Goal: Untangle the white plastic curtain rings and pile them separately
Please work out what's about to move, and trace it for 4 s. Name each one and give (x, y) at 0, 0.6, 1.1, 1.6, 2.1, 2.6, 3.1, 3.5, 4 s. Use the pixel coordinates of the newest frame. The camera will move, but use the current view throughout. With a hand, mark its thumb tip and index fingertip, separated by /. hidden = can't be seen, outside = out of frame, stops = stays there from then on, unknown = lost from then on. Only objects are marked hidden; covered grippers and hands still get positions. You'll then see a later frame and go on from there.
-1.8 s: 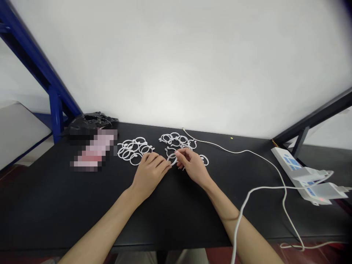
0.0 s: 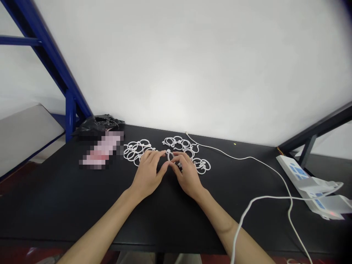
white plastic curtain ring: (170, 157) (172, 161) (171, 164) (149, 157) hidden hidden hidden hidden hidden
white plastic curtain ring: hidden hidden hidden hidden hidden (182, 164) (183, 159) (172, 169) (172, 171)
left hand: (166, 161)/(167, 153) (173, 167)/(174, 170) (175, 168)/(173, 156) (153, 158)/(149, 150) (140, 160)/(130, 155) (136, 163)/(139, 156) (170, 176)/(172, 164) (175, 174)/(172, 161) (175, 176)/(175, 163)
right hand: (172, 163)/(171, 163) (174, 161)/(172, 159) (175, 161)/(176, 164) (180, 157)/(179, 157) (184, 159)/(182, 161) (180, 167)/(178, 162) (184, 161)/(178, 151) (175, 170)/(172, 167) (174, 167)/(175, 171)

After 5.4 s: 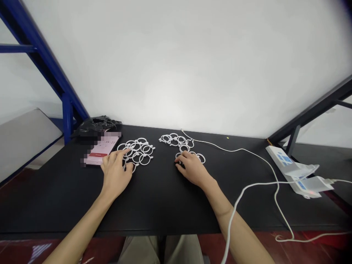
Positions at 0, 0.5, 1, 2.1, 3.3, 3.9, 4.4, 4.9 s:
white plastic curtain ring: (179, 158) (168, 160) (167, 160) (149, 160) hidden hidden hidden hidden
white plastic curtain ring: hidden hidden hidden hidden (188, 154) (161, 166) (160, 172) hidden
left hand: (128, 161)/(130, 150) (129, 163)/(126, 156) (131, 161)/(131, 156) (151, 162)/(150, 152) (144, 162)/(145, 155) (161, 172)/(160, 160) (163, 176)/(162, 166) (136, 160)/(131, 150)
right hand: (179, 164)/(176, 163) (175, 162)/(171, 162) (174, 162)/(172, 160) (174, 159)/(172, 150) (186, 155)/(186, 152) (168, 166)/(163, 164) (168, 165)/(162, 168) (187, 151)/(186, 148)

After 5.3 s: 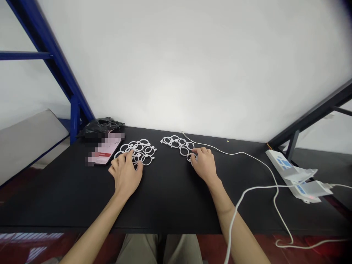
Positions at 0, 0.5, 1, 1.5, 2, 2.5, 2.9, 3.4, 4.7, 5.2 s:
white plastic curtain ring: (191, 157) (192, 158) (165, 168) (163, 169) (161, 172) (161, 172) hidden hidden hidden hidden
white plastic curtain ring: (184, 151) (184, 151) (184, 151) (184, 151) (184, 151) (184, 151) (184, 151) (183, 154) (161, 174) (155, 164)
left hand: (139, 160)/(134, 150) (148, 163)/(147, 154) (161, 174)/(162, 159) (159, 173)/(164, 161) (165, 178)/(164, 165) (164, 177)/(165, 165) (145, 162)/(143, 152) (144, 164)/(143, 152) (162, 177)/(161, 166) (157, 168)/(155, 157)
right hand: (194, 154)/(193, 151) (190, 158)/(191, 158) (164, 174)/(164, 162) (167, 169)/(165, 165) (164, 171)/(165, 172) (165, 168)/(166, 171) (170, 162)/(169, 160) (181, 158)/(181, 158) (163, 174)/(163, 172) (168, 165)/(168, 158)

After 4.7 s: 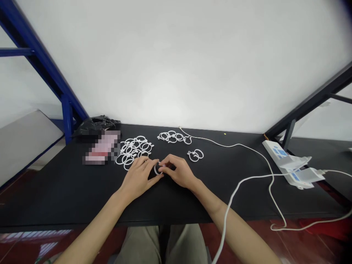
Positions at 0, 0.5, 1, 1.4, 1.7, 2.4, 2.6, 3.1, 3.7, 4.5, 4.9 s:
white plastic curtain ring: (158, 169) (152, 159) hidden hidden hidden hidden hidden hidden hidden hidden hidden
white plastic curtain ring: (194, 156) (194, 156) (188, 154) (185, 152) (171, 160) (161, 165) (160, 166) (159, 165) hidden hidden hidden
white plastic curtain ring: (199, 153) (199, 153) (199, 153) (199, 153) (199, 153) (199, 153) (199, 153) (199, 153) (187, 148) (167, 160) (166, 161)
left hand: (160, 172)/(158, 161) (155, 163)/(152, 153) (147, 160)/(146, 148) (150, 161)/(147, 149) (156, 166)/(154, 153) (163, 169)/(160, 161) (162, 171)/(159, 162) (162, 168)/(157, 161) (154, 156)/(150, 146) (167, 167)/(167, 153) (169, 169)/(167, 157)
right hand: (160, 169)/(161, 167) (165, 160)/(165, 153) (186, 154)/(187, 153) (179, 150)/(179, 148) (168, 157)/(169, 157) (162, 162)/(162, 164) (164, 160)/(164, 163) (165, 159)/(164, 159) (186, 151)/(188, 150) (173, 161)/(164, 161) (169, 159)/(167, 160)

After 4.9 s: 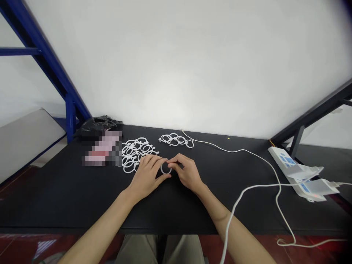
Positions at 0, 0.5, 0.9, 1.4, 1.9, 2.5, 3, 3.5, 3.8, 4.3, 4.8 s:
white plastic curtain ring: (190, 144) (190, 144) (189, 143) (184, 146) (175, 147) (175, 156) (169, 155) (157, 154) (158, 153) hidden hidden
white plastic curtain ring: hidden hidden hidden hidden hidden (182, 143) (181, 143) (185, 150) (183, 152) (173, 158) (173, 159)
left hand: (169, 173)/(168, 161) (170, 174)/(169, 162) (144, 151)/(140, 143) (156, 149)/(156, 140) (173, 153)/(173, 155) (176, 161)/(178, 156) (172, 159)/(171, 149) (159, 156)/(158, 144) (159, 157)/(159, 143) (172, 162)/(174, 151) (174, 165)/(177, 154)
right hand: (169, 163)/(168, 164) (169, 163)/(170, 165) (186, 150)/(187, 144) (184, 151)/(182, 151) (179, 155)/(176, 151) (179, 152)/(180, 155) (183, 152)/(180, 144) (185, 154)/(187, 146) (184, 155)/(184, 149) (175, 158)/(174, 153) (175, 157)/(178, 159)

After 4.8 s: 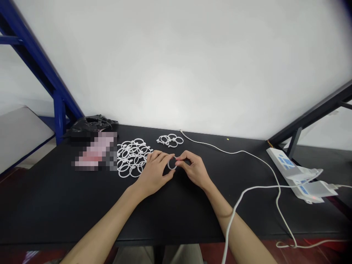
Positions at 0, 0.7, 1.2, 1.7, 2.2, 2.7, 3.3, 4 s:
white plastic curtain ring: (172, 163) (172, 164) (154, 152) hidden hidden hidden hidden hidden
white plastic curtain ring: (179, 140) (179, 140) (179, 140) (181, 146) (181, 155) (172, 157) (173, 160) (154, 151)
left hand: (174, 169)/(176, 157) (175, 169)/(174, 158) (156, 153)/(153, 144) (153, 152)/(152, 146) (164, 156)/(166, 151) (173, 166)/(174, 162) (174, 164)/(172, 159) (159, 152)/(155, 144)
right hand: (175, 161)/(178, 162) (176, 160)/(176, 161) (178, 152)/(180, 141) (180, 149)/(180, 148) (181, 159)/(182, 161) (172, 160)/(169, 154) (177, 154)/(177, 156) (178, 153)/(178, 149)

